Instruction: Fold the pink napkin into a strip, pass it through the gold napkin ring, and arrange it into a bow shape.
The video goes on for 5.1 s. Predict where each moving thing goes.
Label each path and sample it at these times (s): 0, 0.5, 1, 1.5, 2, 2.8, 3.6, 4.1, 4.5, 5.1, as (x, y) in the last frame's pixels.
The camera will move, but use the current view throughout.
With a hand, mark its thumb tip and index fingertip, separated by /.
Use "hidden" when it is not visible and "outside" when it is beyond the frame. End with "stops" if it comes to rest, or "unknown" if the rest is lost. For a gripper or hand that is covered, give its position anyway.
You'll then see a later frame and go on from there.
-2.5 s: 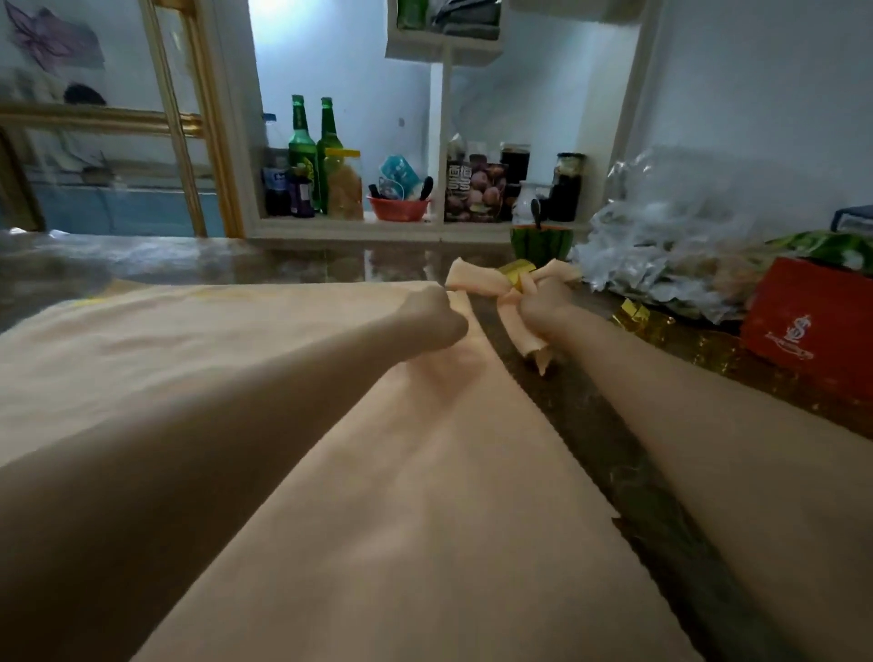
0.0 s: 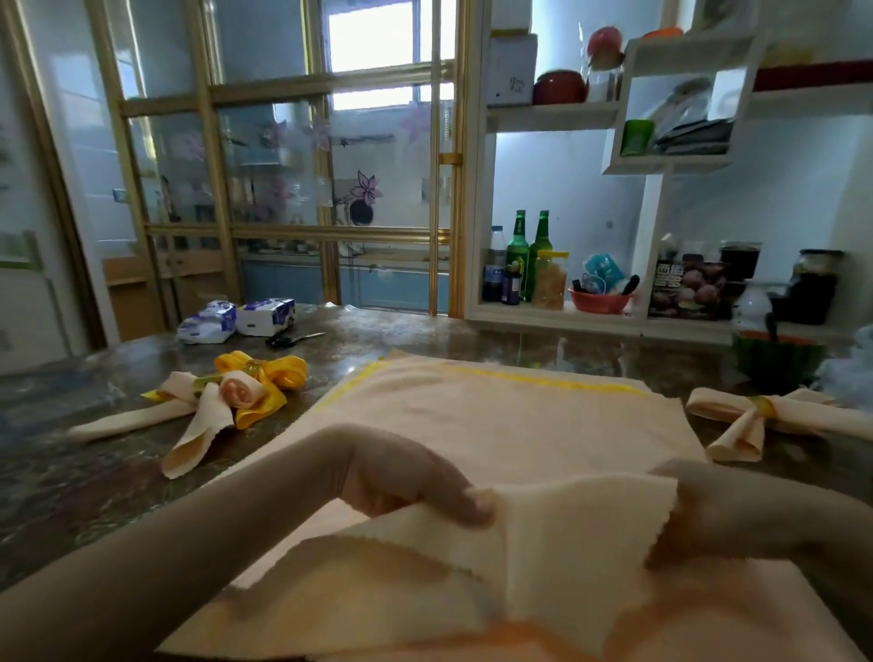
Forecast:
pink cloth napkin: hidden (465, 517) (455, 531) (453, 529) (437, 525) (474, 522) (492, 552) (490, 538) (512, 528) (546, 552)

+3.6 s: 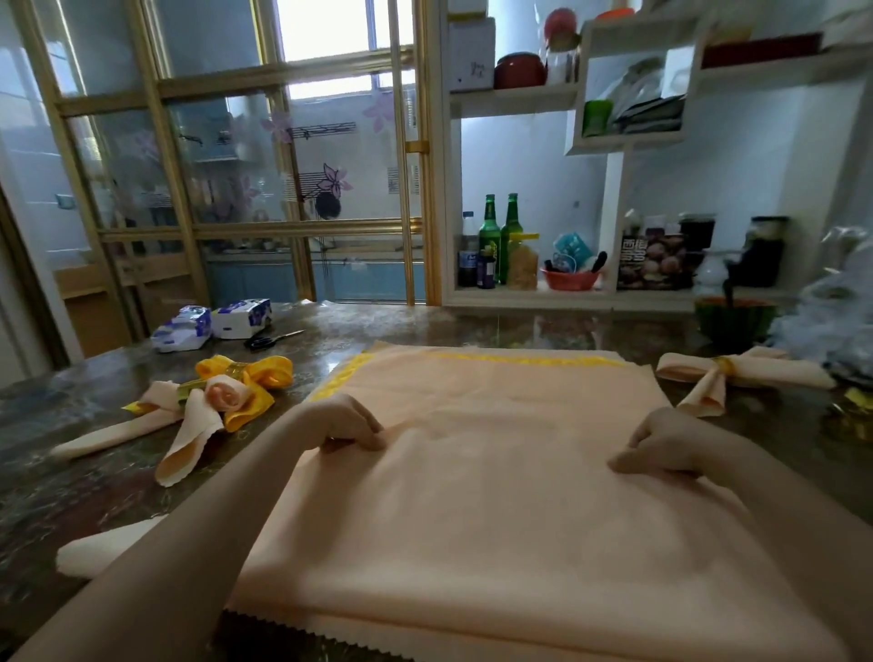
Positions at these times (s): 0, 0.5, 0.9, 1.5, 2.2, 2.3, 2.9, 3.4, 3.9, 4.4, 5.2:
pink cloth napkin: (491, 525) (488, 513) (507, 502) (540, 519) (520, 507) (520, 502) (495, 524) (481, 518) (492, 511) (487, 525) (499, 519)
left hand: (378, 446)/(384, 436) (382, 429)/(384, 428) (418, 412)/(416, 385) (594, 506)/(581, 460) (631, 509)/(625, 456) (654, 519)/(654, 461) (423, 505)/(404, 451) (320, 543)/(296, 487) (210, 482)/(138, 450) (406, 522)/(419, 470) (422, 473)/(423, 463)
right hand: (607, 461)/(625, 460) (604, 435)/(625, 456) (607, 420)/(628, 438) (593, 510)/(587, 464) (759, 521)/(720, 452) (693, 484)/(649, 439) (422, 473)/(435, 450) (418, 488)/(426, 454) (415, 486)/(423, 446) (401, 537)/(407, 478) (576, 523)/(571, 478)

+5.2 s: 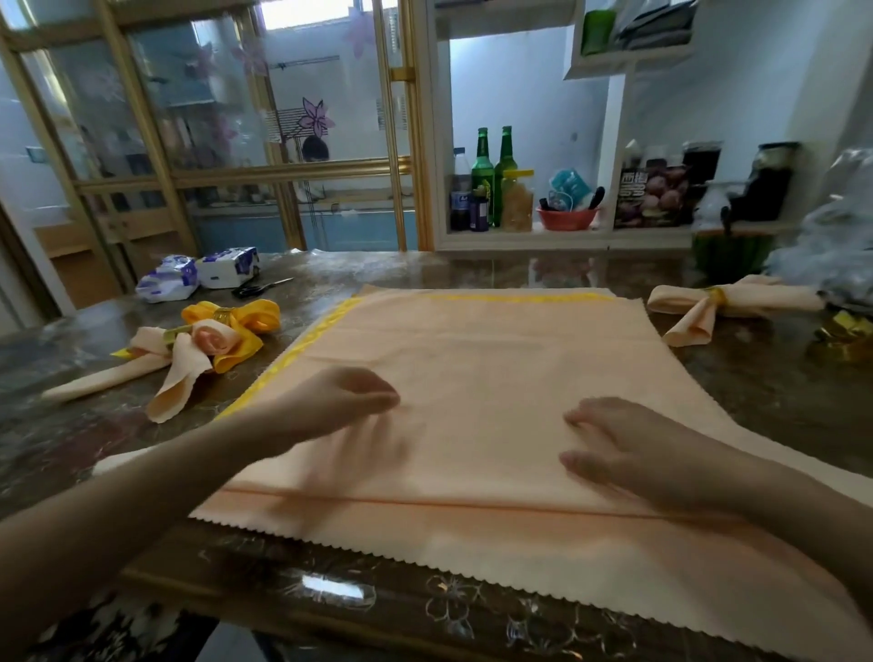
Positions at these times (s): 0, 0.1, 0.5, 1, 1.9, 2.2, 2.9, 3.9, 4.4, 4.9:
pink cloth napkin: (484, 444) (484, 444) (486, 445) (484, 499) (498, 493) (491, 486) (488, 476) (494, 496) (488, 496) (484, 490)
left hand: (404, 401)/(407, 394) (396, 359)/(392, 347) unknown
right hand: (554, 442)/(552, 403) (559, 394)/(558, 371) (576, 379)/(607, 371) (627, 411)/(647, 417) (541, 364)/(545, 364) (529, 355)/(521, 353) (524, 349)/(525, 351) (543, 360)/(518, 361) (487, 368)/(496, 351) (513, 354)/(501, 356)

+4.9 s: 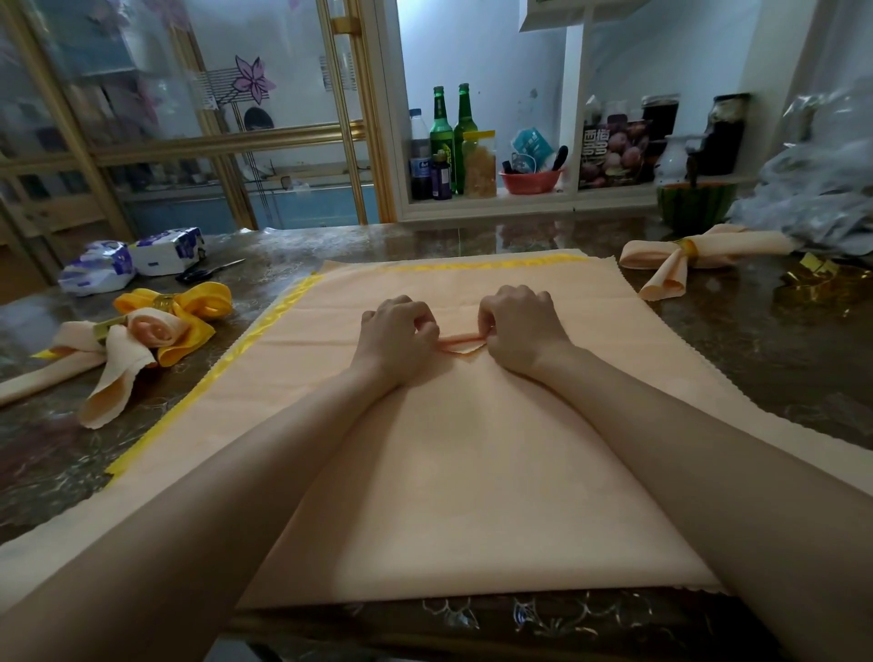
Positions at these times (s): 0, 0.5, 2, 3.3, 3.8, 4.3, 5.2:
left hand: (427, 321)/(432, 327) (442, 326)/(439, 331) (444, 342)/(446, 341) (445, 348)/(449, 343) (448, 355)/(445, 357) (447, 351)/(443, 344) (451, 351)/(445, 324)
right hand: (490, 320)/(478, 323) (475, 323)/(475, 324) (481, 341)/(474, 343) (481, 348)/(478, 350) (482, 348)/(473, 357) (492, 348)/(487, 343) (448, 345)/(454, 347)

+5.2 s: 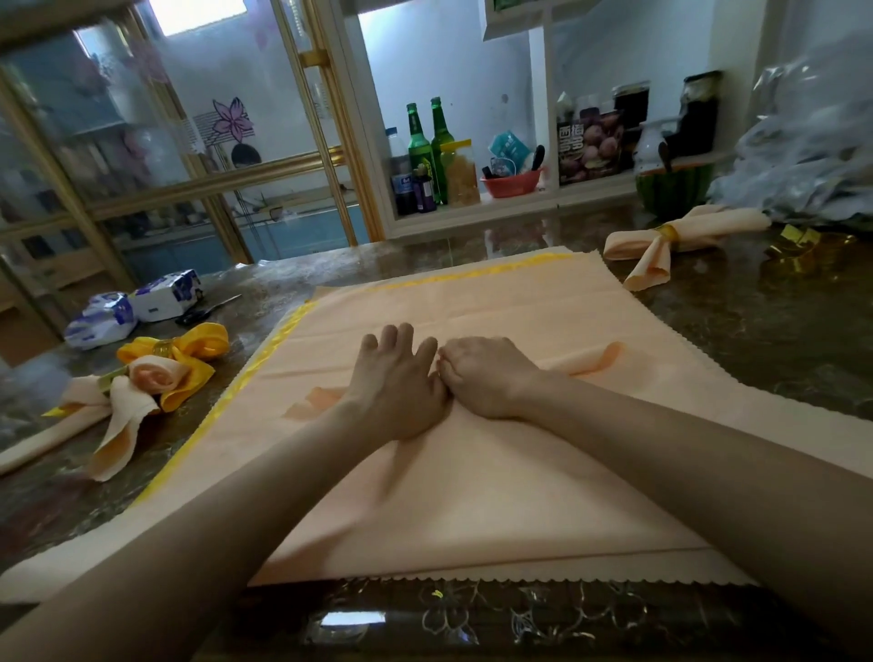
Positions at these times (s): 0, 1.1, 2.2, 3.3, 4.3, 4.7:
pink cloth napkin: (464, 471) (463, 466) (464, 464) (473, 464) (478, 458) (468, 455)
left hand: (441, 365)/(433, 338) (433, 364)/(437, 364) (443, 375)/(438, 350) (434, 360)/(447, 360) (434, 412)/(451, 404) (411, 418)/(418, 415)
right hand: (437, 359)/(445, 360) (486, 377)/(479, 374) (450, 381)/(448, 353) (481, 396)/(457, 391) (497, 401)/(483, 401) (513, 413)/(498, 404)

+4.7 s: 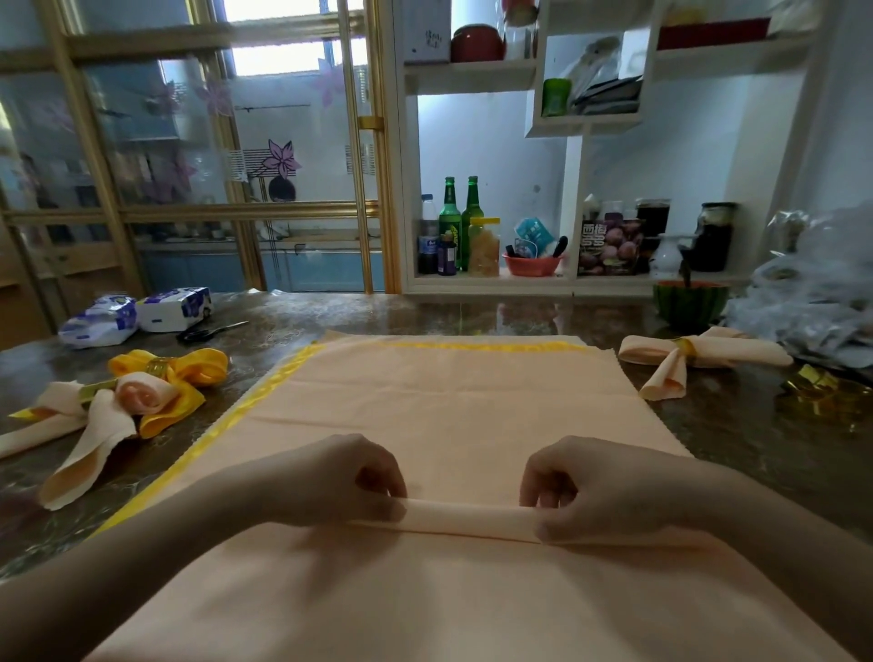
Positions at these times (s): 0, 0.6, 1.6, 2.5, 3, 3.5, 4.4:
pink cloth napkin: (464, 560) (470, 506) (478, 508) (481, 519) (491, 542) (513, 538) (529, 556)
left hand: (409, 504)/(415, 500) (427, 462)/(436, 454) (431, 464)/(425, 465) (471, 484)/(470, 463) (484, 517)/(470, 503) (481, 507)/(493, 489) (489, 552)/(501, 562)
right hand: (521, 521)/(505, 505) (519, 460)/(503, 457) (517, 465)/(510, 460) (494, 475)/(477, 460) (508, 501)/(490, 501) (550, 513)/(539, 500) (546, 519)/(531, 472)

